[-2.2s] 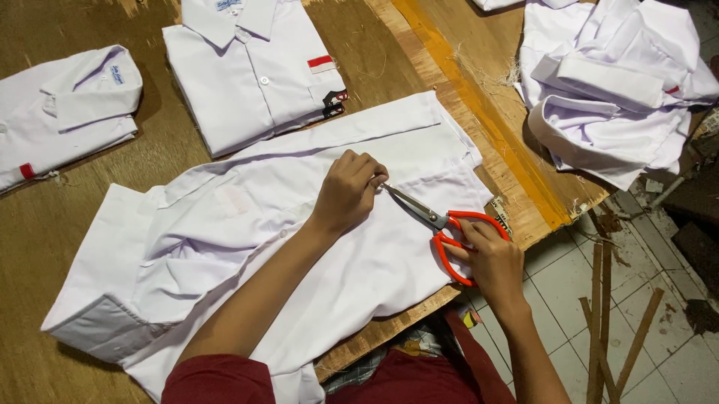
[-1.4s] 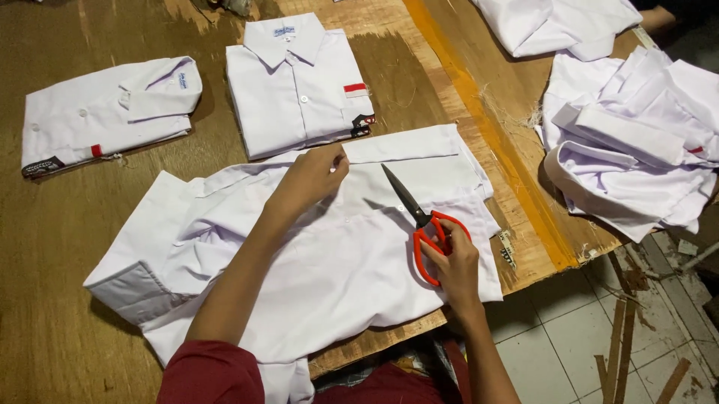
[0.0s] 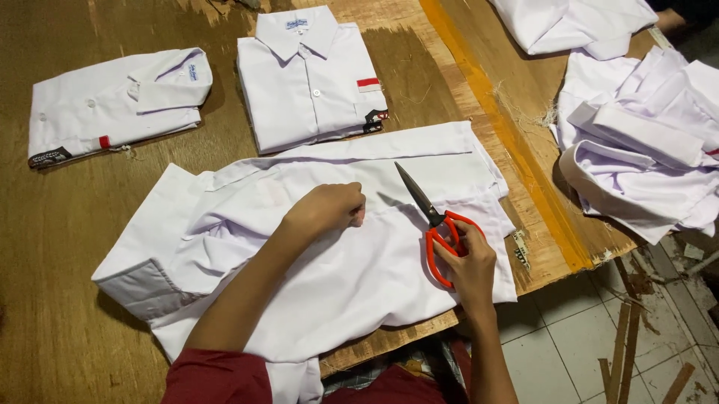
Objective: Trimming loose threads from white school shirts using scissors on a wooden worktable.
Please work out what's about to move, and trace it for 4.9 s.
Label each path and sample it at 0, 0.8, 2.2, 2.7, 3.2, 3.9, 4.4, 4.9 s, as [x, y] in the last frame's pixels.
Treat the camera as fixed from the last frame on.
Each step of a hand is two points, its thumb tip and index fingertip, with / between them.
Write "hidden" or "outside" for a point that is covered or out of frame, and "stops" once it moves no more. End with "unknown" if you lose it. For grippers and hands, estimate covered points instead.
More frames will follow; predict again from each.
red-handled scissors: [436, 220] [429, 238] [427, 241] [421, 237] [416, 231] [422, 239] stops
left hand: [358, 228]/[352, 219] [355, 203]/[363, 194] [363, 207]/[371, 197] [365, 205]/[372, 197] [366, 207]/[374, 197] [354, 168]/[356, 158] [337, 169]/[347, 161] [297, 250]/[286, 257]
right hand: [433, 242]/[453, 225] [434, 262]/[442, 234] [433, 266]/[445, 236] [428, 259]/[439, 232] [426, 251]/[434, 226] [430, 260]/[438, 234] [429, 254]/[444, 230] [422, 257]/[439, 235]

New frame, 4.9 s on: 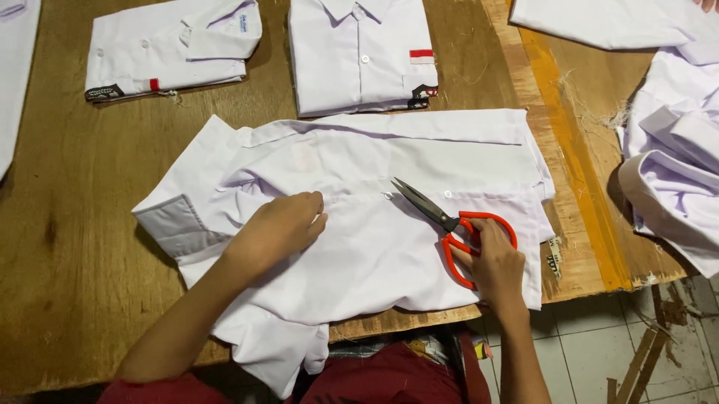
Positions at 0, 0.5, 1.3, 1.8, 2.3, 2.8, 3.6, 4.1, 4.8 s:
red-handled scissors: [449, 223] [419, 186] [407, 194] [406, 196] [412, 195] [402, 196] [395, 199] [433, 160] [448, 172]
left hand: [323, 216]/[311, 220] [334, 200]/[325, 203] [318, 185]/[315, 190] [324, 181]/[317, 190] [320, 180]/[316, 186] [326, 183]/[319, 191] [327, 185]/[320, 193] [334, 163]/[327, 167] [321, 178]/[333, 179]
right hand: [446, 244]/[469, 225] [430, 205]/[438, 175] [427, 213]/[427, 183] [426, 215]/[426, 186] [431, 214]/[431, 186] [422, 214]/[421, 187] [416, 212]/[414, 191] [425, 177]/[443, 154] [433, 187]/[458, 165]

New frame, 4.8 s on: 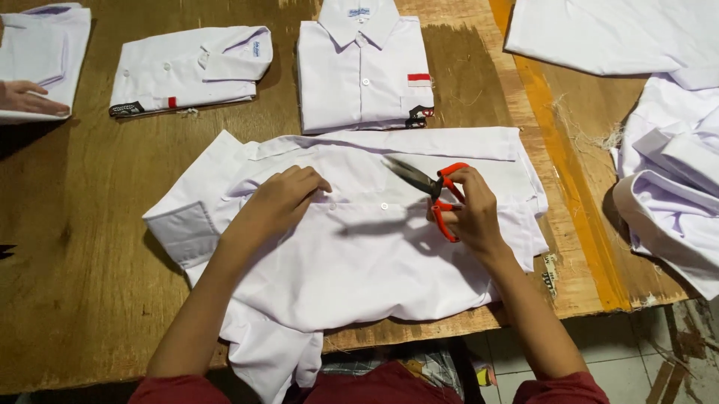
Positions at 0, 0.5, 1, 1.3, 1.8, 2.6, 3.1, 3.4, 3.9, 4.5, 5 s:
red-handled scissors: [435, 189] [418, 195] [402, 198] [407, 196] [451, 188] [411, 172] [409, 184] [428, 174] [422, 185] [420, 200] [421, 199]
unbuttoned white school shirt: [354, 231] [355, 231] [357, 231] [352, 229] [368, 229] [397, 226] [394, 224] [392, 220] [392, 223] stops
left hand: [314, 192]/[325, 193] [256, 267]/[267, 270] [267, 206]/[273, 203] [273, 210]/[271, 200] [291, 215]/[285, 207] [358, 211]/[359, 203] [359, 204]/[349, 200] [351, 199]/[353, 198] [357, 209]/[347, 207] [341, 189]/[338, 192] [341, 192]/[338, 195]
right hand: [421, 202]/[444, 182] [414, 211]/[430, 181] [403, 213]/[413, 185] [419, 216]/[422, 184] [464, 210]/[458, 187] [412, 194]/[418, 169] [413, 205]/[417, 178] [432, 190]/[440, 166] [431, 201]/[435, 174] [441, 214]/[433, 187] [440, 212]/[435, 188]

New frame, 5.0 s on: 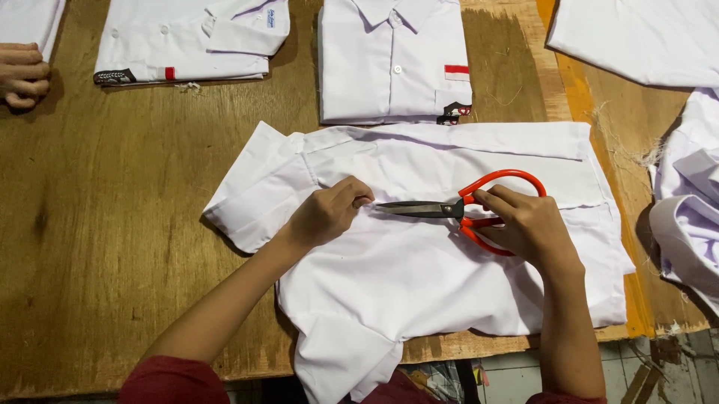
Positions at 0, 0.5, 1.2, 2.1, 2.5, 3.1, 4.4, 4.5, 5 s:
red-handled scissors: [454, 209] [452, 209] [442, 209] [444, 205] [483, 172] [471, 184] [445, 205] [449, 208] [450, 212]
left hand: [371, 197]/[366, 200] [370, 197]/[366, 199] [371, 199]/[367, 200] [366, 195]/[364, 199] [335, 155]/[337, 171] [328, 195]/[327, 190] [314, 227]/[311, 200] [315, 232]/[317, 209] [339, 217]/[332, 214]
right hand: [473, 225]/[472, 199] [474, 225]/[472, 198] [472, 213]/[469, 198] [470, 214]/[464, 192] [474, 187]/[495, 165] [454, 193]/[489, 170] [446, 231]/[455, 207] [451, 232]/[456, 209] [451, 235]/[456, 212]

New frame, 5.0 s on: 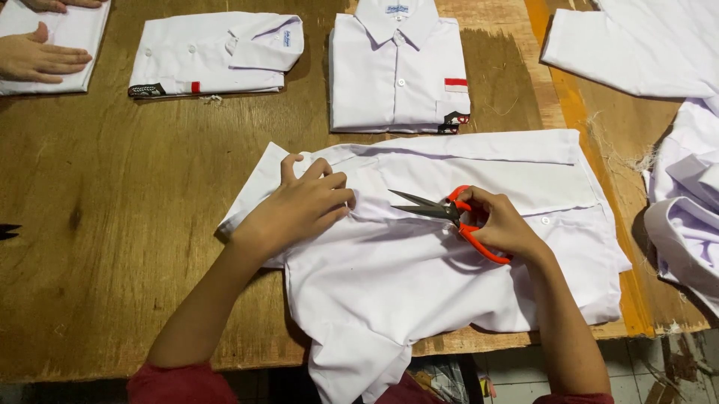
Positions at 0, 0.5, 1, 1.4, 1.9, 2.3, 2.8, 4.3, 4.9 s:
red-handled scissors: [452, 212] [452, 205] [450, 200] [446, 200] [419, 212] [410, 203] [398, 200] [426, 184] [427, 195]
left hand: [348, 213]/[341, 211] [349, 198]/[342, 192] [346, 195]/[334, 195] [331, 195]/[321, 198] [332, 194]/[322, 198] [332, 192]/[322, 197] [336, 192]/[332, 188] [332, 213]/[331, 203] [351, 210]/[333, 217]
right hand: [453, 234]/[457, 212] [453, 232]/[458, 207] [450, 224]/[461, 202] [450, 219]/[459, 197] [431, 224]/[437, 202] [429, 219]/[429, 194] [419, 219]/[415, 188] [420, 204]/[429, 185] [425, 213]/[429, 191]

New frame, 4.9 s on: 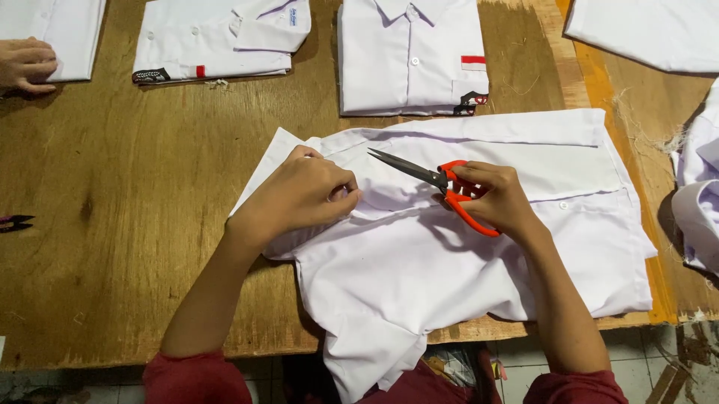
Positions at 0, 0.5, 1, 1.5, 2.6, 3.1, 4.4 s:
red-handled scissors: [440, 181] [437, 189] [437, 185] [438, 191] [432, 262] [433, 266] [437, 236]
left hand: [363, 198]/[344, 205] [338, 246]/[343, 249] [372, 265]/[367, 254] [347, 221]/[335, 229] [358, 233]/[337, 239] [364, 236]/[339, 242] [325, 242]/[327, 223]
right hand: [439, 199]/[443, 176] [436, 211]/[439, 185] [436, 205]/[441, 181] [442, 213]/[443, 190] [436, 288]/[436, 256] [433, 296]/[432, 259] [433, 261]/[438, 240]

